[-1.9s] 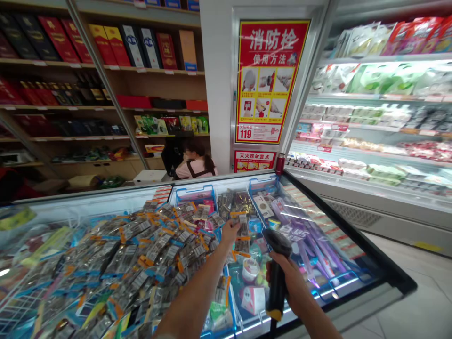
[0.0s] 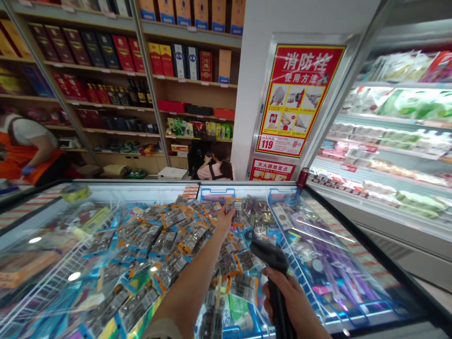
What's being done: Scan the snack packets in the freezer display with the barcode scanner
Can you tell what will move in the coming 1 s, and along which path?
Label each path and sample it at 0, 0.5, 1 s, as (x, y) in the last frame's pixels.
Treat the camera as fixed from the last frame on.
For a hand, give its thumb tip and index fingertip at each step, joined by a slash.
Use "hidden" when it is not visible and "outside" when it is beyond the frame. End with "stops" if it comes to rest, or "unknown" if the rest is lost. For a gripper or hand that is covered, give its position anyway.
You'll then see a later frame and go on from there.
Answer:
black and yellow barcode scanner: (275, 282) (272, 279) (303, 292)
left hand: (235, 209)/(233, 205) (230, 210)/(229, 208) (222, 219)/(218, 214)
right hand: (265, 266)/(267, 280) (261, 265)/(264, 279) (291, 270)/(291, 277)

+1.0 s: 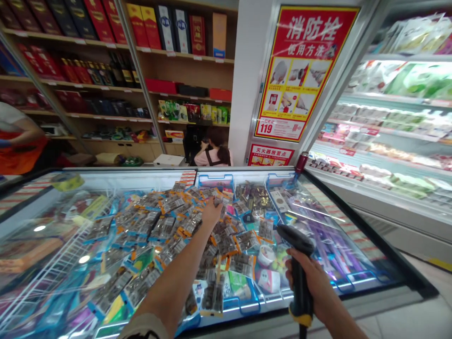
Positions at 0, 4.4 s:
black and yellow barcode scanner: (299, 268) (115, 307)
right hand: (288, 250)/(288, 255) (118, 287)/(117, 293)

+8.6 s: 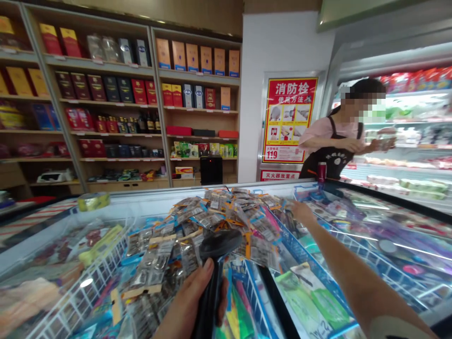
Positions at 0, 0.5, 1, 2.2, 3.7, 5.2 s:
black and yellow barcode scanner: (213, 273) (219, 308) (212, 297) (221, 280) (228, 284) (268, 334)
left hand: (216, 259)/(231, 274) (226, 271)/(236, 292) (218, 262)/(228, 285) (222, 249)/(235, 264) (229, 249)/(244, 264) (274, 302)/(281, 328)

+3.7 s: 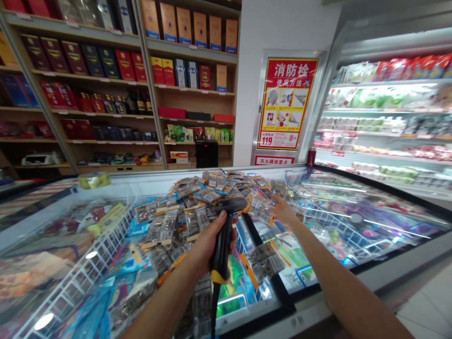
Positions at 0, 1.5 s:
black and yellow barcode scanner: (224, 235) (252, 257)
left hand: (225, 212)/(237, 222) (257, 238)/(261, 256)

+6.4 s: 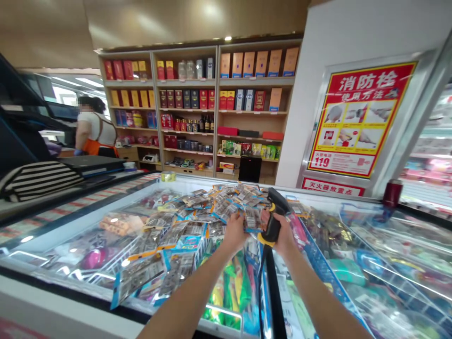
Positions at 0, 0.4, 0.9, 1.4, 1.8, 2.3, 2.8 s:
black and yellow barcode scanner: hidden (276, 224) (269, 229) (290, 240) (284, 251) (299, 240) (300, 241)
clear snack packet with orange edges: (250, 219) (227, 213) (242, 212) (231, 208) (171, 191) hidden hidden
clear snack packet with orange edges: hidden hidden hidden hidden hidden (217, 194) (249, 187)
left hand: (251, 235)/(246, 223) (223, 225)/(224, 211) (242, 220)/(238, 212) (229, 213)/(227, 213) (172, 198)/(175, 201) (216, 197)/(218, 200) (246, 191)/(246, 194)

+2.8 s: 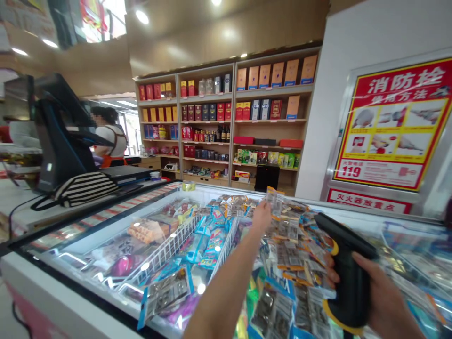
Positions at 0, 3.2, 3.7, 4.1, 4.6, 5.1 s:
black and yellow barcode scanner: (347, 273) (250, 246) (247, 266) (251, 270) (331, 270) (323, 271)
left hand: (270, 205)/(271, 208) (221, 220)/(223, 214) (213, 214)/(215, 215) (209, 213)/(212, 214) (190, 214)/(184, 209) (261, 238)/(251, 221)
right hand: (349, 255)/(333, 247) (247, 232)/(246, 236) (240, 247)/(240, 261) (242, 248)/(243, 263) (316, 248)/(316, 256) (310, 248)/(312, 259)

